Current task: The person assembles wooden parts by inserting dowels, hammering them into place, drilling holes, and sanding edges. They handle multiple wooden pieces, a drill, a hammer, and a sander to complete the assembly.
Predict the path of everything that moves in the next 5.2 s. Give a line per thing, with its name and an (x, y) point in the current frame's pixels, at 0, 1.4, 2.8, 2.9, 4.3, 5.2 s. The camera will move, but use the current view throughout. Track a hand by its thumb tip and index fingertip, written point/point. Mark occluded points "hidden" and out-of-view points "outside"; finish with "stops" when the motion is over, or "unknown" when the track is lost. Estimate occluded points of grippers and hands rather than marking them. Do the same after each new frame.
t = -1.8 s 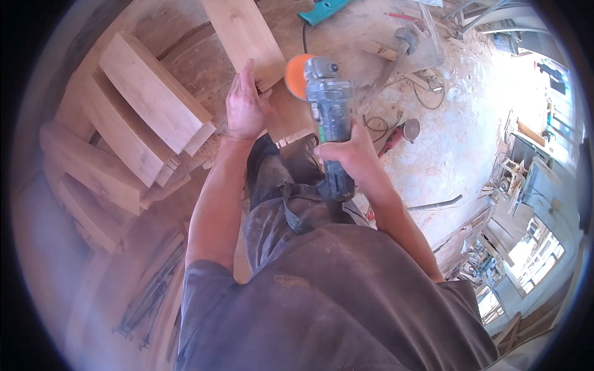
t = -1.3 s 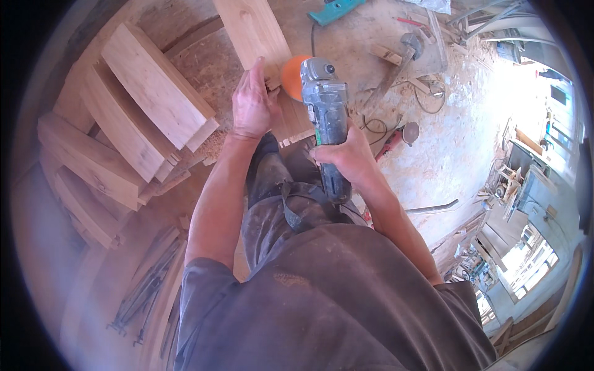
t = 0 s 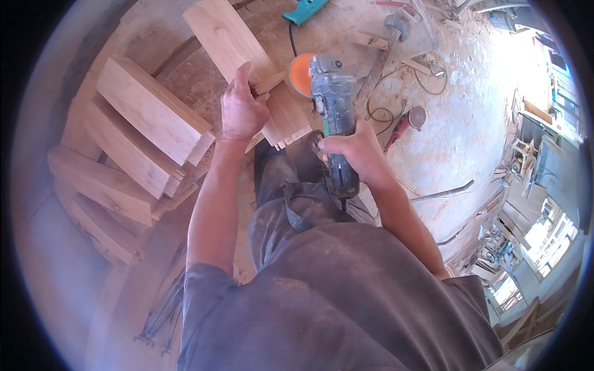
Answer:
angle grinder with orange disc: (334, 113) (325, 115) (343, 113) (349, 114) (401, 165) (401, 167)
small tapered wooden peg: (270, 83) (269, 85) (272, 83) (274, 82) (287, 137) (288, 133)
left hand: (264, 95)/(250, 65) (268, 96)/(260, 69) (268, 94)/(257, 66) (267, 93)/(255, 66) (292, 150)/(288, 157) (305, 139)/(287, 142)
right hand: (323, 141)/(327, 128) (315, 148)/(322, 132) (329, 138)/(335, 126) (334, 137)/(339, 125) (396, 173)/(391, 170) (394, 176)/(390, 172)

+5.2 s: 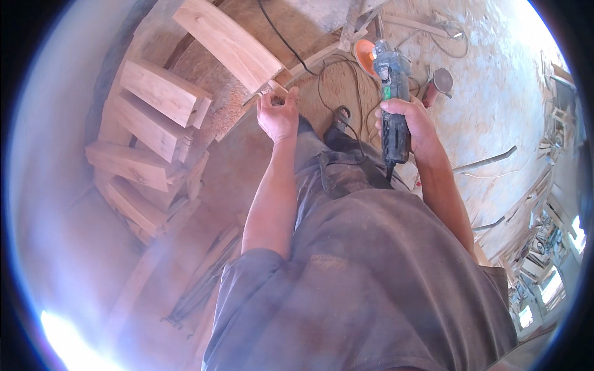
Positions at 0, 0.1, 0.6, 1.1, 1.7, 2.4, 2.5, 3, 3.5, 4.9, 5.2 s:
angle grinder with orange disc: (393, 95) (389, 93) (374, 83) (336, 74) (300, 69) (304, 70) (313, 64) (310, 62) (286, 60) (303, 62) (314, 52)
small tapered wooden peg: (278, 89) (277, 88) (274, 79) (258, 60) (259, 63) (260, 62) (264, 60) (255, 56) (249, 58) (257, 57) (255, 58)
left hand: (295, 92)/(278, 98) (292, 89)/(279, 97) (263, 76)/(267, 77) (266, 75)/(249, 61) (262, 74)/(243, 56) (261, 74)/(246, 57) (261, 74)/(250, 60) (247, 66)/(247, 59) (246, 62)/(244, 63) (251, 72)/(248, 61) (258, 74)/(249, 61)
right hand: (385, 104)/(384, 104) (382, 103)/(381, 103) (369, 100)/(369, 98) (335, 98)/(342, 88) (306, 100)/(316, 82) (308, 99)/(319, 84) (312, 92)/(322, 80) (311, 93)/(319, 80) (288, 90)/(296, 77) (302, 88)/(311, 79) (314, 77)/(322, 70)

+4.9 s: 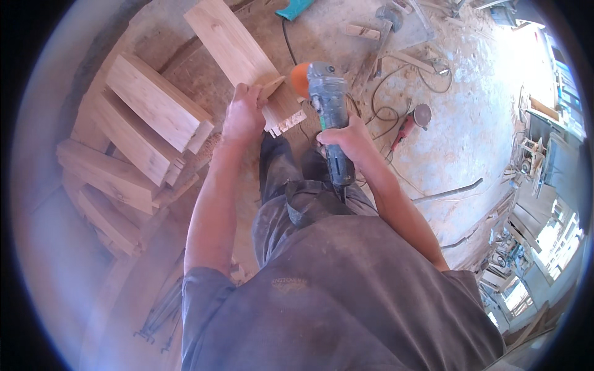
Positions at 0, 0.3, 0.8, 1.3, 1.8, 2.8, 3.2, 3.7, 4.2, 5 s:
angle grinder with orange disc: (331, 113) (347, 108) (274, 101) (203, 84) (179, 63) (182, 58) stops
small tapered wooden peg: (272, 86) (270, 87) (275, 87) (279, 88) (265, 83) (253, 104) (254, 99) (248, 89) stops
left hand: (263, 102)/(261, 89) (270, 106)/(264, 89) (270, 90)/(295, 98) (208, 69)/(222, 72) (195, 55)/(188, 69) (266, 116)/(248, 99) (264, 101)/(249, 97) (259, 96)/(243, 93) (251, 96)/(237, 88) (244, 93)/(242, 83)
right hand: (321, 136)/(327, 124) (337, 129)/(341, 119) (283, 130)/(273, 119) (257, 95)/(276, 87) (267, 98)/(266, 74) outside outside outside outside outside

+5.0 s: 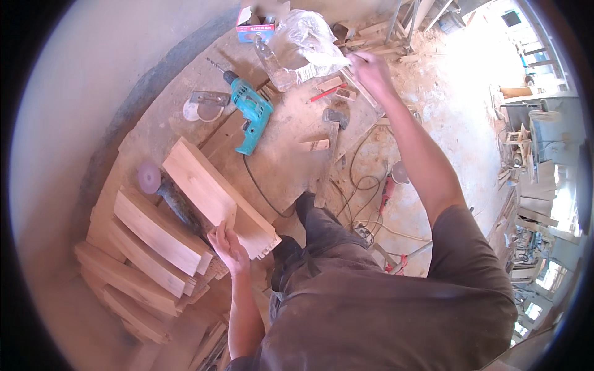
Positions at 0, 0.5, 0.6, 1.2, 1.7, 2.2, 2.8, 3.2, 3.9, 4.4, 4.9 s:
small tapered wooden peg: (228, 224) (206, 205) (207, 205) (207, 204) (223, 194) (234, 219) (231, 230) (235, 223) (234, 226) (224, 218) (236, 207)
white glue-coated brush: (329, 58) (301, 55) (299, 56) (295, 61) (306, 78) (258, 199) (257, 233) (264, 210) (258, 209) (302, 132) (291, 65)
left hand: (228, 231)/(224, 222) (209, 217)/(200, 209) (210, 217)/(201, 208) (212, 217)/(203, 208) (226, 209)/(211, 202) (240, 230)/(214, 225) (232, 242)/(213, 240) (231, 238)/(223, 232) (225, 240)/(239, 235) (221, 232)/(226, 231) (226, 218)/(236, 213)
right hand: (349, 58)/(347, 57) (309, 63)/(309, 66) (307, 64)/(308, 66) (293, 58)/(296, 63) (330, 69)/(323, 75) (284, 187)/(274, 183) (283, 227)/(268, 226) (289, 207)/(276, 204) (283, 205)/(272, 202) (325, 131)/(320, 125) (299, 62)/(295, 64)

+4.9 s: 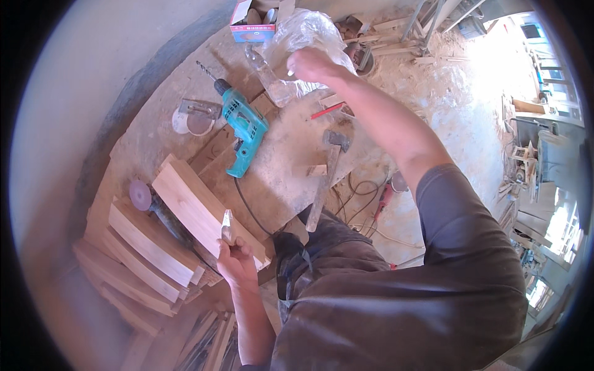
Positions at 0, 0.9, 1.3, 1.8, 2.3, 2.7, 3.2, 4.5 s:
small tapered wooden peg: (227, 229) (237, 166) (252, 154) (242, 148) (239, 148) (244, 154) (239, 174) (249, 200)
white glue-coated brush: (292, 70) (319, 61) (273, 130) (270, 116) (274, 122) (273, 124) (261, 139) (297, 74)
left hand: (217, 240)/(227, 235) (227, 178)/(240, 177) (241, 158)/(251, 158) (228, 161)/(246, 162) (226, 163)/(239, 159) (238, 171)/(234, 165) (246, 185)/(242, 176) (255, 223)/(251, 215)
right hand: (302, 68)/(298, 69) (341, 56)/(337, 55) (307, 123)/(299, 117) (307, 123)/(302, 108) (309, 124)/(301, 114) (313, 123)/(302, 114) (293, 124)/(280, 120) (276, 201)/(273, 193)

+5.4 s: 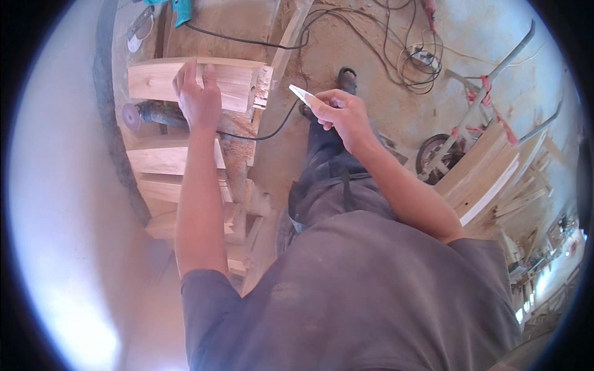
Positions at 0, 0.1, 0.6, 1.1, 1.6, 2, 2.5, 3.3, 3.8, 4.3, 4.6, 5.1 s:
small tapered wooden peg: (307, 98) (309, 95) (389, 137) (370, 107) (377, 110) (362, 100) (291, 71) (279, 59) stops
curved wooden plank with tenons: (200, 83) (200, 83) (193, 85) (122, 112) (153, 106) (206, 73) (196, 64) (209, 58) (207, 65) (207, 69) (206, 64) (207, 54)
wooden-handled hammer: outside outside outside outside outside outside outside outside outside outside outside (388, 140)
left hand: (210, 68)/(193, 60) (200, 58)/(181, 56) (162, 58)/(153, 67) (136, 94)/(86, 166) (118, 113)/(106, 136) (165, 61)/(164, 64) (161, 42)/(163, 47) (162, 41)/(170, 41) (166, 43)/(166, 51) (167, 47)/(160, 61) (165, 42)/(166, 50) (224, 21)/(220, 34)
right hand: (311, 103)/(312, 103) (315, 102)/(315, 100) (390, 140)/(387, 138) (376, 117)/(373, 110) (380, 119)/(378, 113) (366, 109)/(363, 100) (298, 78)/(296, 71) (277, 58)/(279, 55) outside outside (326, 41)/(335, 33) (342, 122)/(347, 123)

